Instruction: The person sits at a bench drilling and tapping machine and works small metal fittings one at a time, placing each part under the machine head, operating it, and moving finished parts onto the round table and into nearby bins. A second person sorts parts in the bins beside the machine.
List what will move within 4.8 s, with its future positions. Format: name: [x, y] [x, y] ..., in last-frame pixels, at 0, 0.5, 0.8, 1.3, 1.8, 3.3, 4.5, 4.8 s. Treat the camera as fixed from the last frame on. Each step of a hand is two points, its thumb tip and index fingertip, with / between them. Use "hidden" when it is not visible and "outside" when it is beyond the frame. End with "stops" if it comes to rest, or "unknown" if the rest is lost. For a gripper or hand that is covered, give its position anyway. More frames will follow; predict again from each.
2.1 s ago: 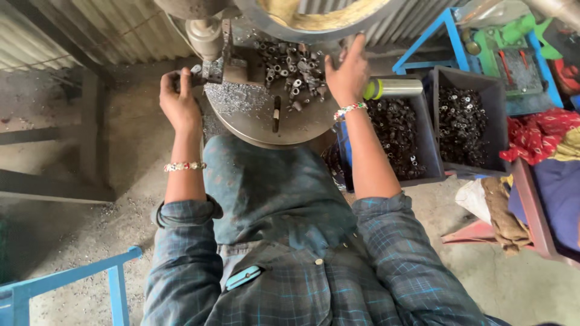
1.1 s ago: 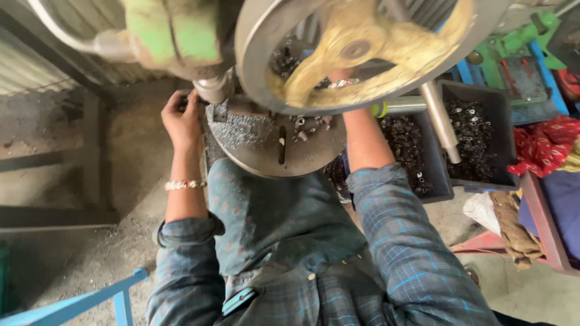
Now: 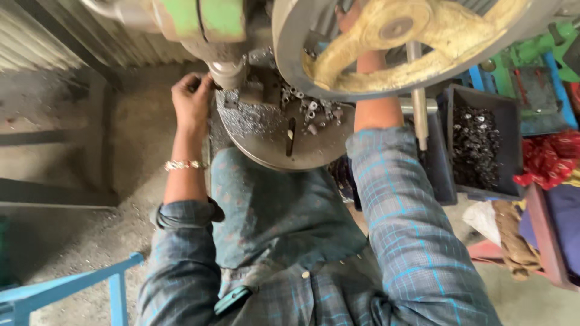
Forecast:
steel feed lever rod: [416, 77] [375, 41] [372, 33] [373, 36] [416, 80] [363, 70] [374, 37] [374, 37]
handful of small metal fittings: [205, 84] [193, 83] [200, 82] [211, 88] [212, 88] [255, 120] [192, 88] [204, 87]
left hand: [215, 64]/[215, 70] [181, 64]/[185, 75] [192, 66]/[201, 78] [210, 66]/[213, 79] [211, 66]/[215, 74] [274, 114]/[264, 113] [202, 73]/[196, 78] [210, 73]/[206, 76]
right hand: [330, 23]/outside [342, 87]/[370, 76] [341, 85]/[368, 67] [340, 82]/[366, 71] [330, 23]/outside [343, 78]/[366, 64] [346, 80]/[367, 71] [345, 81]/[366, 72]

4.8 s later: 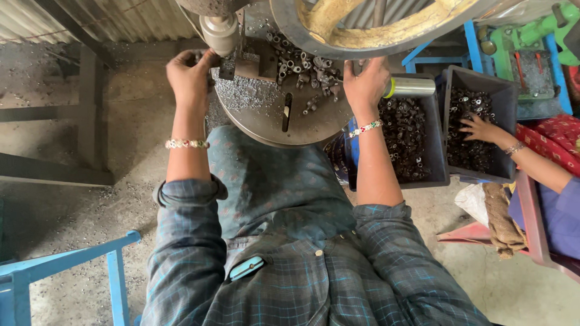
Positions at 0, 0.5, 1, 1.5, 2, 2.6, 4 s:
steel feed lever rod: [379, 14] [451, 74] [493, 47] [375, 11] [374, 17] [427, 84] [335, 22]
handful of small metal fittings: [205, 62] [204, 65] [196, 61] [197, 56] [208, 63] [206, 64] [275, 105]
left hand: [211, 47]/[207, 51] [204, 45]/[205, 52] [187, 49]/[191, 59] [192, 38]/[193, 59] [206, 40]/[208, 58] [208, 38]/[212, 50] [287, 107]/[281, 95]
right hand: [348, 60]/[369, 51] [328, 18]/outside [333, 35]/[359, 8] [339, 57]/[369, 39] [337, 57]/[362, 40] [333, 7]/outside [324, 60]/[348, 45]

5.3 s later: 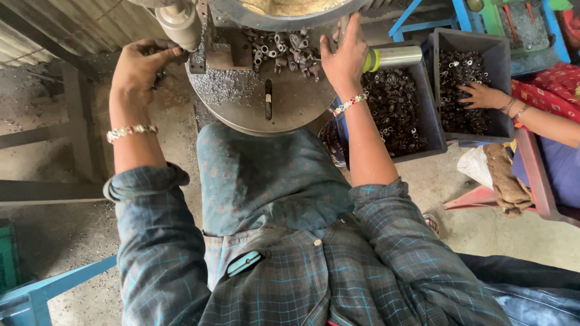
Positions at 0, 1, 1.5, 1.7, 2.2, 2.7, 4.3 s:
steel feed lever rod: [344, 23] [413, 36] [346, 20] [345, 23] [458, 25] hidden outside
handful of small metal fittings: [167, 53] [174, 67] [169, 57] [170, 54] [178, 68] [174, 72] [323, 172]
left hand: [177, 49]/[173, 48] [171, 46]/[173, 46] [153, 37]/[161, 53] [158, 33]/[160, 50] [173, 47]/[175, 60] [157, 42]/[161, 49] [330, 153]/[341, 160]
right hand: [324, 36]/[355, 7] outside [322, 51]/[360, 17] [322, 53]/[357, 20] [303, 14]/outside unknown

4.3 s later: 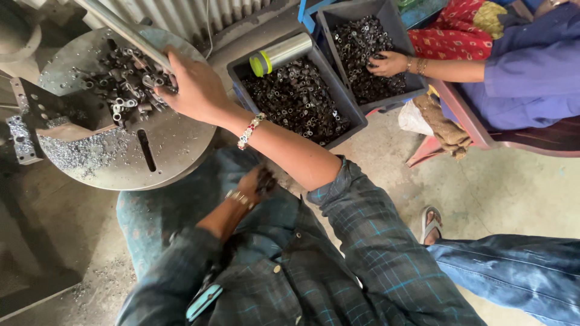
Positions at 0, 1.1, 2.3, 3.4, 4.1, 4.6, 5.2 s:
steel feed lever rod: [127, 32] [165, 31] [188, 37] [205, 42] [266, 16] outside [207, 39]
handful of small metal fittings: hidden hidden [184, 117] [25, 142] [30, 139] [24, 141] [28, 137]
left hand: [266, 160]/[278, 163] [200, 100]/[189, 75] [191, 130]/[192, 116] [18, 124]/[21, 129] [20, 125]/[24, 123] outside/[1, 133] [3, 121]/[21, 132]
right hand: [158, 90]/[169, 53] [171, 86]/[182, 54] [179, 65]/[187, 43] [185, 63]/[200, 47] unknown

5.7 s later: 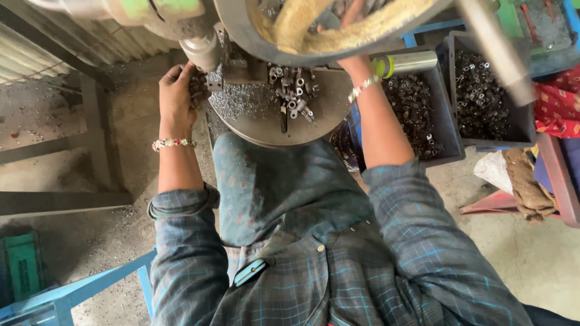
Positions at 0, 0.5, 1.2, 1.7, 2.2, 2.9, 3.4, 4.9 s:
steel feed lever rod: [489, 36] [429, 34] [358, 31] [357, 24] [360, 32] [526, 20] hidden [423, 47]
handful of small metal fittings: [197, 81] [196, 76] [228, 112] [291, 100] [178, 79] [194, 69] [192, 73] [200, 71]
left hand: [192, 57]/[196, 68] [182, 47]/[184, 43] [225, 95]/[222, 90] [297, 102]/[302, 91] [174, 67]/[175, 76] [190, 49]/[194, 54] [194, 55]/[198, 59] [199, 46]/[206, 55]

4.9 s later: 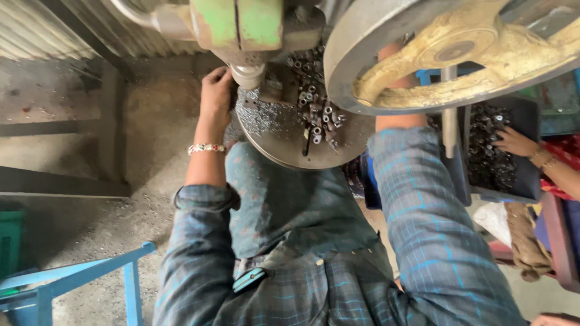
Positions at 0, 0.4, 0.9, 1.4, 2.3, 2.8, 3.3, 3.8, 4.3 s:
steel feed lever rod: [449, 95] [404, 40] [392, 66] [389, 65] [394, 66] [396, 69] [401, 37] [460, 90] [406, 25]
handful of small metal fittings: [232, 83] [171, 86] [296, 125] [279, 120] [245, 115] [218, 84] [228, 80] [225, 80] [217, 81]
left hand: [236, 60]/[241, 69] [148, 72]/[163, 75] [313, 130]/[298, 122] [292, 113]/[289, 109] [260, 106]/[254, 101] [217, 82]/[215, 77] [228, 70]/[234, 68] [231, 73]/[232, 70] [213, 64]/[217, 79]
right hand: [366, 16]/outside [362, 79]/[394, 61] [364, 82]/[404, 58] [363, 80]/[402, 56] [366, 81]/[401, 58] [368, 82]/[398, 65] [363, 72]/[388, 55] [362, 12]/outside [367, 85]/[403, 61]

